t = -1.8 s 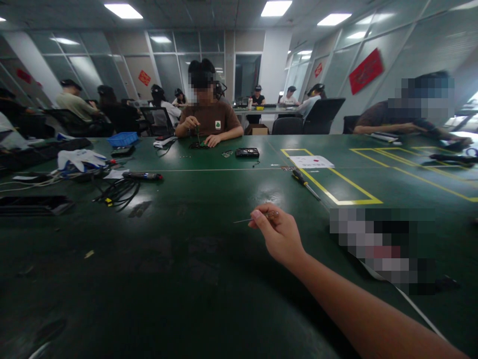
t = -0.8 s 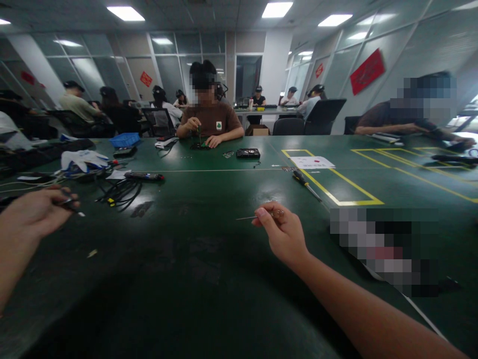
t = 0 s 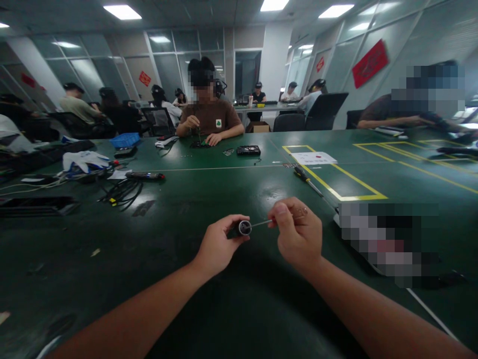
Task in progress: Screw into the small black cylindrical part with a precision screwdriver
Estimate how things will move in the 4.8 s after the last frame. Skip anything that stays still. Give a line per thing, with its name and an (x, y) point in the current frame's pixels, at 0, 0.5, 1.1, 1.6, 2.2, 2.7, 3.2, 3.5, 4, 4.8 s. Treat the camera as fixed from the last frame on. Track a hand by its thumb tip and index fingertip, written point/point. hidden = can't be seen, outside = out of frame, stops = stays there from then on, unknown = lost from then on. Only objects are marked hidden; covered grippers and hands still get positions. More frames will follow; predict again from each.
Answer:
precision screwdriver: (275, 219) (264, 221) (262, 219) (265, 211) (261, 217) (259, 216) (259, 210) (259, 216) (258, 218) (259, 212)
small black cylindrical part: (242, 228) (238, 224) (237, 223) (237, 225) (232, 220) (232, 220) (231, 220) stops
left hand: (248, 237)/(248, 218) (244, 234)/(244, 217) (241, 233)/(243, 216) (238, 231)/(243, 215) (235, 226)/(237, 211) (235, 226)/(238, 212) (233, 224)/(237, 211) stops
right hand: (275, 203)/(271, 220) (258, 213)/(258, 223) (257, 213)/(257, 222) (263, 197)/(260, 211) (259, 208)/(256, 217) (255, 211)/(253, 218) (265, 194)/(262, 206) (257, 209)/(254, 216) (255, 211)/(253, 218) (263, 198)/(258, 209)

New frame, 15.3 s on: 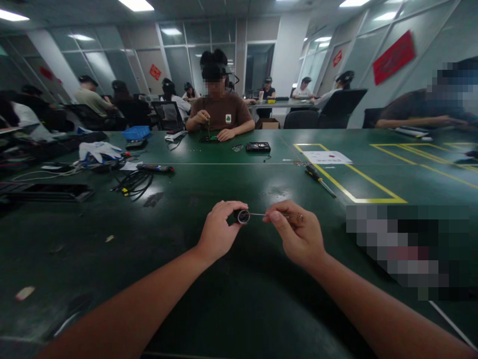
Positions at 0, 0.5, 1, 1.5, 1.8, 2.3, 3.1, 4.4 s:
precision screwdriver: (272, 215) (272, 215) (273, 214) (272, 214) (273, 211) (274, 207) (277, 207) (264, 213)
left hand: (242, 219)/(248, 209) (243, 218)/(248, 209) (242, 216)/(251, 209) (242, 216)/(251, 209) (242, 216)/(252, 208) (242, 216)/(252, 207) (241, 214)/(250, 206) (240, 216)/(242, 200)
right hand: (271, 212)/(267, 218) (271, 212)/(268, 218) (271, 211)/(267, 216) (270, 211)/(267, 215) (273, 206)/(268, 213) (275, 199)/(270, 208) (283, 195)/(275, 205) (259, 215)/(256, 217)

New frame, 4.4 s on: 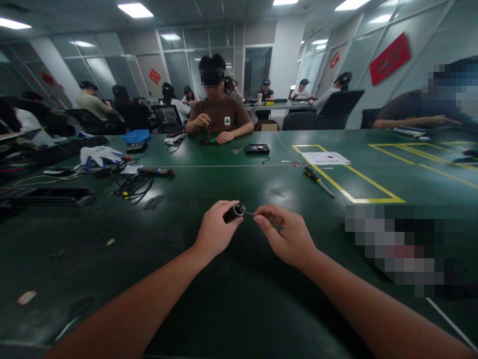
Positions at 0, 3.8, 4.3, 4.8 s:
precision screwdriver: (262, 215) (261, 213) (263, 214) (275, 211)
right hand: (257, 217)/(254, 219) (260, 210)/(257, 215) (260, 209)/(258, 214) (273, 197)/(272, 211)

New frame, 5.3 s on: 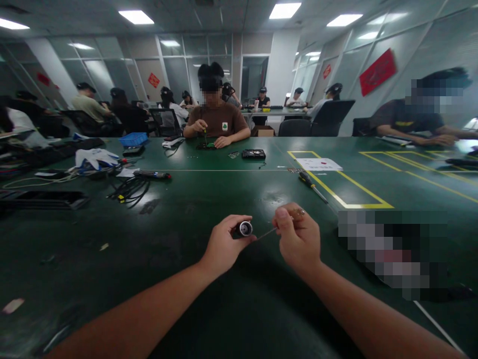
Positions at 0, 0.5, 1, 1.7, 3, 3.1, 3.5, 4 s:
precision screwdriver: (279, 226) (267, 223) (262, 226) (261, 218) (260, 212) (260, 210) (258, 219) (259, 217)
small black cylindrical part: (242, 229) (238, 225) (238, 226) (231, 221) stops
left hand: (257, 238)/(252, 219) (247, 233)/(244, 217) (245, 233)/(245, 218) (237, 227)/(236, 215) (237, 227)/(232, 215) stops
right hand: (277, 208)/(275, 225) (264, 213)/(264, 223) (257, 222)/(258, 228) (262, 209)/(259, 215) (263, 206)/(263, 209) (264, 205)/(263, 205) (259, 218)/(255, 216) (259, 213)/(255, 215)

